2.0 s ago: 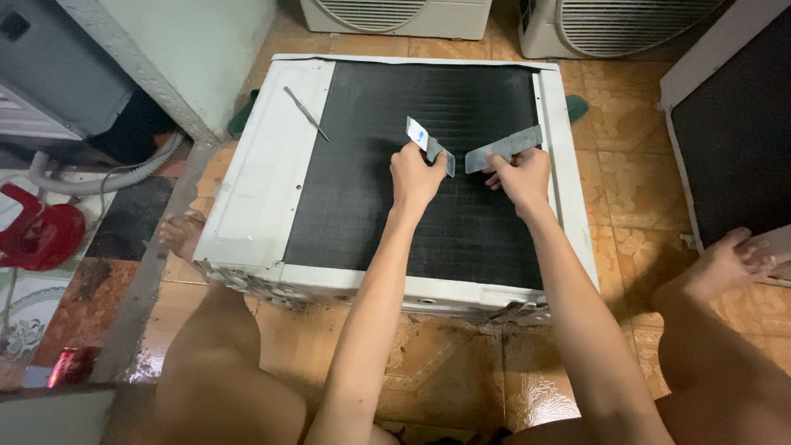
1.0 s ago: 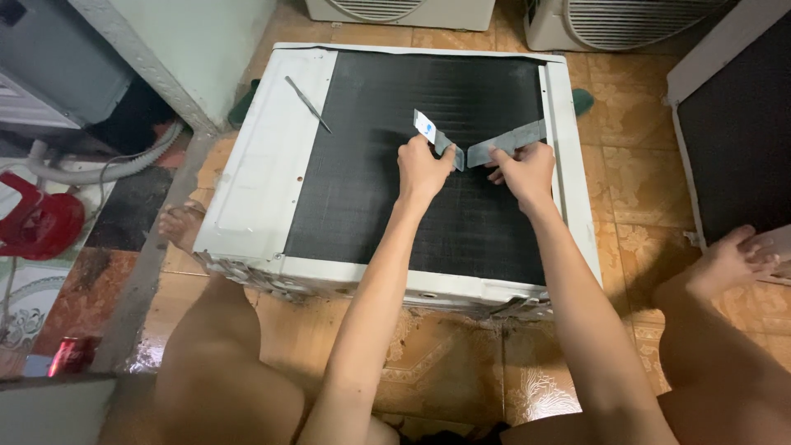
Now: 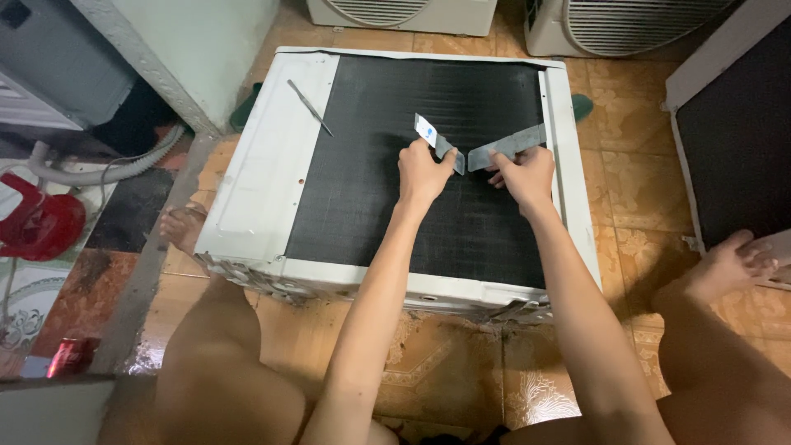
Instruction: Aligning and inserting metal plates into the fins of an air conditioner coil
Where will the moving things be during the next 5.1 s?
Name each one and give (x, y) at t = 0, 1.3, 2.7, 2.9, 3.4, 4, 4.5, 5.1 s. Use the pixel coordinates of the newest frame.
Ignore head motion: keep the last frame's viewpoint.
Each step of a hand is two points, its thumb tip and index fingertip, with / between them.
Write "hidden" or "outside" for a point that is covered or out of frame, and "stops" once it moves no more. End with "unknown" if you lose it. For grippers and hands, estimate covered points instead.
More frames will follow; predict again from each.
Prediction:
right hand: (494, 154)/(496, 167) (495, 151)/(499, 164) (496, 153)/(499, 164) (497, 153)/(500, 163) (494, 155)/(498, 166) (491, 158)/(497, 170) (489, 155)/(496, 167) (500, 147)/(510, 157)

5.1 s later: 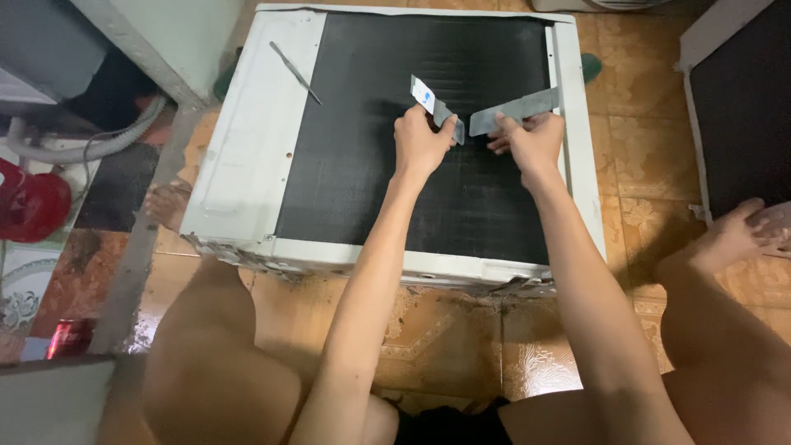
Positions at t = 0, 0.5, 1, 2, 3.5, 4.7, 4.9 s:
plain gray metal plate: (514, 111) (514, 113) (511, 114) (510, 115) (507, 116) (530, 104) (541, 104)
right hand: (502, 113)/(512, 123) (500, 116)/(506, 126) (496, 118)/(498, 132) (487, 120)/(496, 136) (494, 117)/(500, 128) (505, 105)/(530, 112) (510, 103)/(528, 109)

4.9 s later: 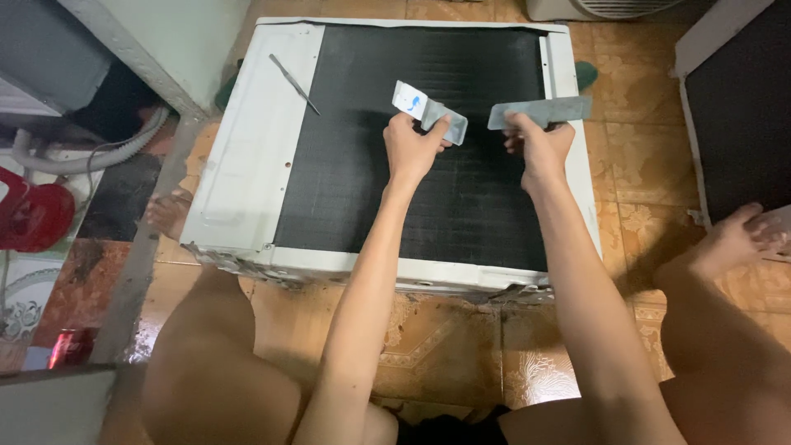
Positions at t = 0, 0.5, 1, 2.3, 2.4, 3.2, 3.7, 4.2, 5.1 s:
metal plate with white and blue label: (430, 112) (437, 116) (438, 115) (439, 120) (439, 120) (439, 122) (441, 125) (440, 127) (442, 132)
plain gray metal plate: (540, 111) (536, 119) (533, 119) (507, 128) (506, 129) (509, 128) (507, 129) (503, 131) (511, 133)
left hand: (448, 118)/(439, 123) (450, 119)/(439, 130) (449, 123)/(440, 135) (447, 131)/(439, 116) (448, 132)/(441, 116) (450, 134)/(441, 116) (450, 136)/(444, 122) (450, 138)/(447, 124) (449, 143)/(446, 130)
right hand: (509, 111)/(527, 116) (510, 116)/(516, 110) (508, 119)/(514, 110) (477, 142)/(487, 125) (478, 142)/(488, 129) (482, 139)/(492, 124) (485, 145)/(488, 126) stops

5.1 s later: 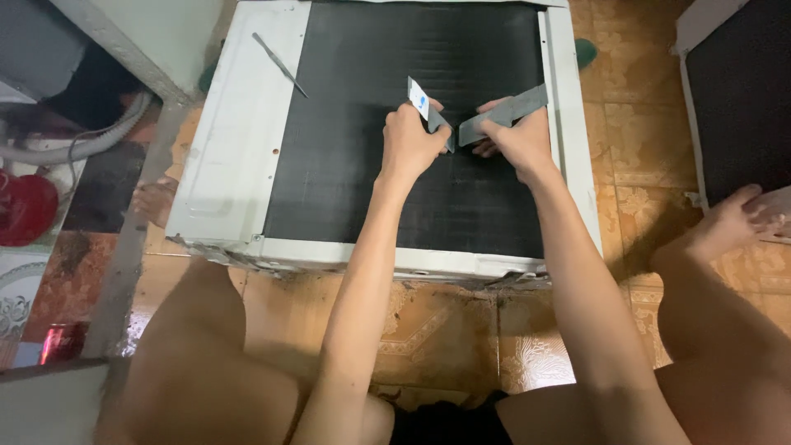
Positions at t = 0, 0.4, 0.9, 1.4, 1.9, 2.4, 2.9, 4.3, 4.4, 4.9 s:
plain gray metal plate: (503, 115) (495, 120) (493, 124) (538, 100) (539, 117) (539, 110) (532, 116) (529, 93) (526, 94) (534, 98)
left hand: (440, 127)/(436, 114) (439, 129)/(439, 115) (440, 131)/(439, 116) (436, 130)/(435, 113) (434, 126)/(434, 108) (437, 131)/(439, 120) (435, 128)/(436, 113) (437, 117)/(429, 86) (442, 124)/(438, 94) (445, 137)/(450, 111)
right hand: (479, 128)/(481, 112) (461, 137)/(473, 121) (464, 136)/(474, 123) (533, 76)/(520, 77) (559, 77)/(549, 97) (568, 78)/(537, 83) (558, 76)/(523, 94) (540, 90)/(529, 81) (548, 85)/(527, 85) (562, 94)/(536, 87)

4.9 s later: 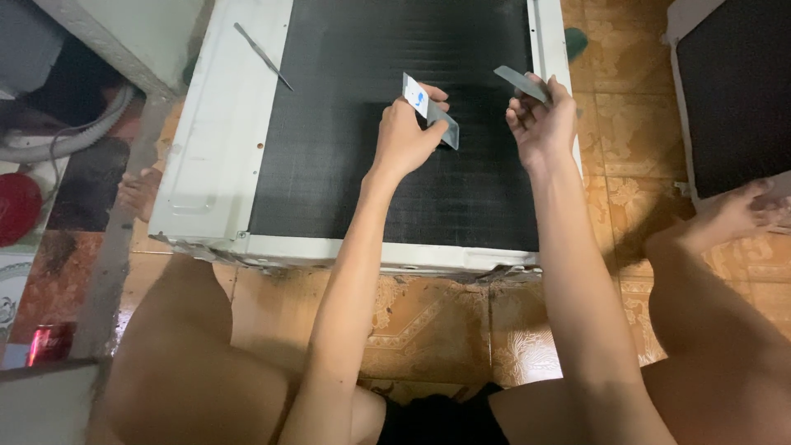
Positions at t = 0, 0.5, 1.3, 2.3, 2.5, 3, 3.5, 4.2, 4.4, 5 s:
metal plate with white and blue label: (431, 111) (433, 112) (446, 144) (426, 185) (424, 187) (425, 190) (431, 196) (450, 205) (445, 209) (443, 206)
plain gray metal plate: (528, 85) (524, 84) (559, 151) (519, 195) (515, 199) (512, 203) (510, 204) (504, 202) (504, 205) (511, 214)
left hand: (438, 126)/(442, 99) (444, 125)/(444, 105) (460, 182)/(456, 135) (444, 218)/(444, 172) (441, 220)/(440, 172) (441, 223)/(440, 175) (445, 226)/(442, 186) (460, 228)/(455, 191) (455, 234)/(452, 192) (454, 232)/(451, 189)
right hand: (557, 81)/(530, 73) (545, 71)/(521, 69) (527, 161)/(527, 150) (492, 208)/(485, 184) (490, 213)/(481, 191) (488, 214)/(479, 194) (480, 214)/(474, 194) (484, 207)/(468, 200) (483, 209)/(468, 202) (489, 219)/(474, 203)

